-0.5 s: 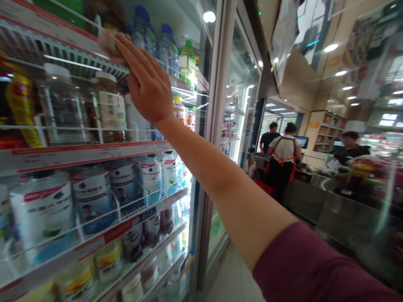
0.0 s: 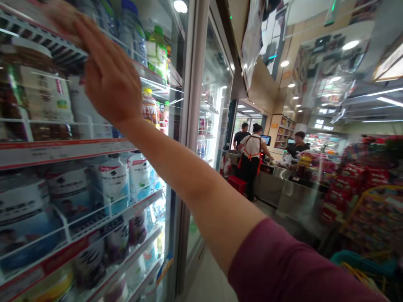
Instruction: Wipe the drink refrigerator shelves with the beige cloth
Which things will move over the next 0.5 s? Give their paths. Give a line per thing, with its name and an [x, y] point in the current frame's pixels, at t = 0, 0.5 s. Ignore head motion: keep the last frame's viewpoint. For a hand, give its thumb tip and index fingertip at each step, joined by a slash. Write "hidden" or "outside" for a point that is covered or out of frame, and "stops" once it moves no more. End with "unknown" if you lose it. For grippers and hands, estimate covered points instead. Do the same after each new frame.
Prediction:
beige cloth: [63, 18] [123, 74]
right hand: [186, 55]/[182, 48] [133, 88]/[115, 59]

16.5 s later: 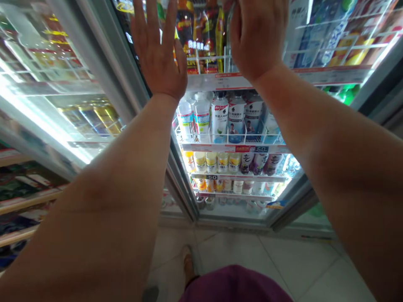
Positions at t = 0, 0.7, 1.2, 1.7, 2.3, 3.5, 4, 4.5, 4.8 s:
beige cloth: [227, 7] [211, 30] [209, 27] [236, 20] [272, 11] [258, 43] [284, 9] [262, 5] [248, 9]
left hand: [181, 41]/outside [180, 43]/outside [181, 43]/outside [177, 45]/outside [178, 46]/outside [173, 42]/outside stops
right hand: [237, 8]/outside [216, 33]/[202, 23] [213, 50]/[202, 44] unknown

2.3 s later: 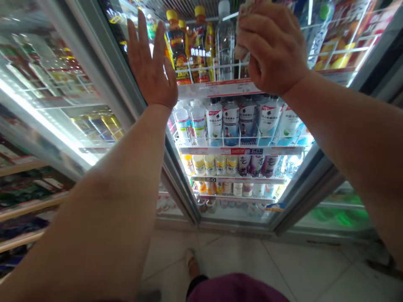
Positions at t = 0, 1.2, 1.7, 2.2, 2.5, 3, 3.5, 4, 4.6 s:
beige cloth: [246, 29] [237, 56] [256, 27] [236, 25] [224, 29] [185, 9] [183, 41] [219, 62] [242, 73]
left hand: [167, 63]/[163, 21] [163, 60]/[162, 24] [164, 58]/[162, 23] [165, 57]/[163, 24] [166, 59]/[163, 25] [169, 60]/[163, 25] [202, 81]/[199, 48] [216, 83]/[227, 71] [231, 94]/[248, 76]
right hand: [252, 60]/[231, 35] [241, 80]/[224, 72] [250, 64]/[240, 40] [237, 59]/[222, 33] [219, 65]/[206, 40] [165, 39]/outside [242, 57]/[233, 11] [282, 62]/[280, 25] [289, 58]/[284, 24]

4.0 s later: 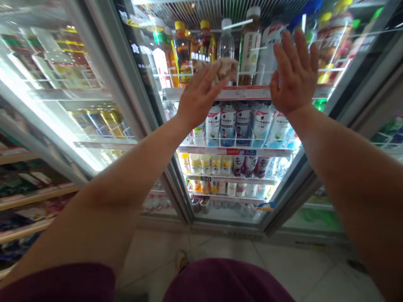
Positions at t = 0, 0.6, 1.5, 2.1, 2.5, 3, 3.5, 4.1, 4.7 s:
beige cloth: [220, 70] [239, 81] [238, 117] [212, 92] [198, 101] [178, 104] [173, 113] [178, 102] [218, 112]
left hand: [216, 88]/[226, 78] [229, 98]/[244, 84] [230, 128]/[244, 121] [211, 118]/[221, 100] [201, 121]/[206, 105] [186, 125]/[188, 108] [181, 131]/[181, 114] [185, 119]/[184, 101] [213, 124]/[223, 114]

